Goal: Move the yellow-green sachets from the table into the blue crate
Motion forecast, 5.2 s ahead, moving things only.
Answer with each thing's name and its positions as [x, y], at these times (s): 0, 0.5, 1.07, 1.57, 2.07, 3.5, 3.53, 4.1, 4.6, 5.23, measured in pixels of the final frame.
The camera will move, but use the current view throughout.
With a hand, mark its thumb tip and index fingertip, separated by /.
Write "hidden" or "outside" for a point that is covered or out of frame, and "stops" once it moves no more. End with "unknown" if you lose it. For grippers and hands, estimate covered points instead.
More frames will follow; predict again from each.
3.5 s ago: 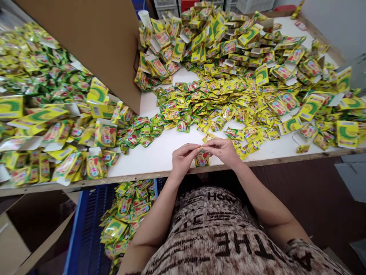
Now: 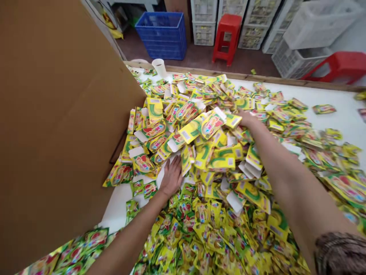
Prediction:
heap of open yellow cartons: [214, 141] [201, 252] [214, 209] [214, 209] hidden hidden hidden hidden hidden hidden
second heap of open yellow cartons: [172, 115] [172, 115] [188, 125] [170, 175] [142, 267] [176, 267] [177, 270] [166, 272] stops
left hand: [186, 171]/[186, 160] [167, 210]/[175, 199] [177, 211]/[177, 190] unknown
right hand: [229, 122]/[231, 117] [206, 204]/[200, 185] [185, 80]/[192, 86] [167, 142]/[174, 134] outside/[147, 244] outside/[136, 252] outside/[135, 258] outside outside outside

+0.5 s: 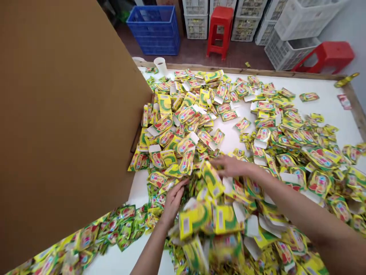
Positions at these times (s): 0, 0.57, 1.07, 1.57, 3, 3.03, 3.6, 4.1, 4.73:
heap of open yellow cartons: [213, 210] [220, 183] [220, 183] hidden hidden hidden hidden hidden hidden
second heap of open yellow cartons: [183, 118] [194, 118] [182, 160] [171, 222] [192, 230] [193, 232] [184, 235] stops
right hand: [214, 175]/[207, 164] [187, 77]/[193, 82] [176, 132]/[180, 126] [174, 224]/[172, 206] [171, 236]/[163, 214] [173, 240]/[164, 218] outside outside outside

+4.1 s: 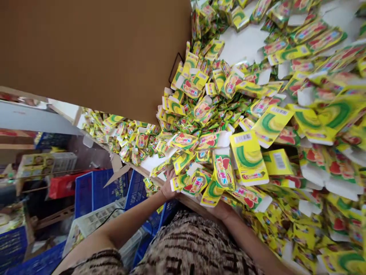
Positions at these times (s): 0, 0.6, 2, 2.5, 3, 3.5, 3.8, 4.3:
large handful of green sachets: hidden hidden [190, 117] [217, 198] outside [277, 247] stops
left hand: [184, 184]/[186, 174] [174, 183]/[179, 178] [199, 126]/[199, 95] [252, 133]/[275, 62] [318, 226]/outside [251, 176]/[269, 160] [256, 197]/[273, 181] [226, 210]/[240, 208]
right hand: [200, 199]/[191, 193] [210, 197]/[203, 191] [199, 100]/[207, 103] [257, 110]/[258, 106] outside [276, 180]/[305, 169] [314, 215]/[338, 203] [280, 224]/[285, 213]

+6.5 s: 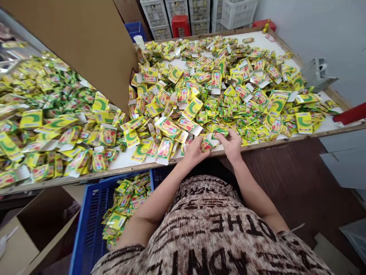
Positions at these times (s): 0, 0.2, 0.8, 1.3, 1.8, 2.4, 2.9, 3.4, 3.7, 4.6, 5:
small stack of yellow-green sachets: [221, 134] [214, 137] hidden hidden hidden hidden hidden hidden hidden hidden hidden
small stack of yellow-green sachets: hidden hidden hidden hidden hidden hidden hidden hidden hidden [253, 132] [229, 132]
left hand: [207, 150]/[204, 139] [211, 147]/[207, 137] [209, 143]/[203, 140] [206, 143]/[205, 138] [208, 143]/[209, 136] [207, 136]/[207, 134] [205, 132]/[205, 129] [206, 133]/[207, 130] [206, 138]/[206, 133] unknown
right hand: [218, 135]/[220, 135] [214, 138]/[214, 136] [204, 138]/[204, 137] [208, 137]/[208, 137] [212, 135]/[211, 138] [212, 135]/[209, 135] [209, 130]/[208, 131] [208, 133]/[208, 131] [208, 136]/[206, 133] [246, 131]/[248, 128] [227, 134]/[227, 129]

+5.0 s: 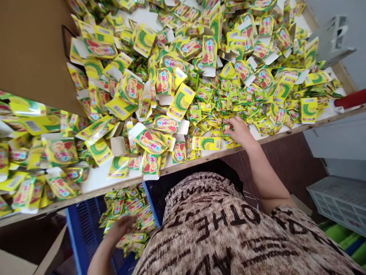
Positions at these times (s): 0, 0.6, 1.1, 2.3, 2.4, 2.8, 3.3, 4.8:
small yellow-green carton: [207, 144] [217, 144] [214, 146] [207, 146] [207, 146] [206, 143] [207, 146] [189, 176]
small stack of yellow-green sachets: [228, 128] [233, 131] [224, 132] [209, 137] [209, 137] hidden hidden hidden
left hand: [153, 208]/[150, 213] [206, 142]/[213, 136] [218, 145]/[207, 125] [212, 146]/[209, 139] [212, 145]/[210, 138] [208, 144]/[210, 138] [206, 144]/[205, 139] [191, 174]/[195, 169]
right hand: [225, 131]/[225, 125] [228, 132]/[231, 127] [220, 132]/[223, 127] [209, 135]/[206, 135] [208, 135]/[207, 137] [208, 145]/[206, 143] [210, 143]/[207, 140] [238, 117]/[242, 119]

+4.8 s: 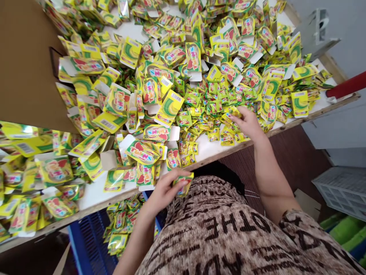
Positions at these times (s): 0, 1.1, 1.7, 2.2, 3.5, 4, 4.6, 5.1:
small stack of yellow-green sachets: [234, 114] [220, 126] [212, 142] [212, 133] [197, 145] hidden hidden hidden
small yellow-green carton: hidden hidden hidden [202, 146] [199, 152] [205, 149] [199, 150] [197, 152]
open yellow-green carton: [139, 150] [151, 140] [163, 120] stops
left hand: [185, 182]/[189, 176] [161, 151]/[158, 152] [201, 138]/[204, 128] [208, 148]/[203, 142] [207, 151]/[204, 144] [200, 149]/[204, 145] [199, 151]/[196, 140] [195, 146]/[195, 141]
right hand: [228, 118]/[233, 119] [214, 131]/[218, 126] [208, 149]/[208, 139] [209, 139]/[210, 134] [200, 144]/[198, 149] [206, 146]/[205, 142] [199, 148]/[197, 145] [197, 143]/[197, 142]

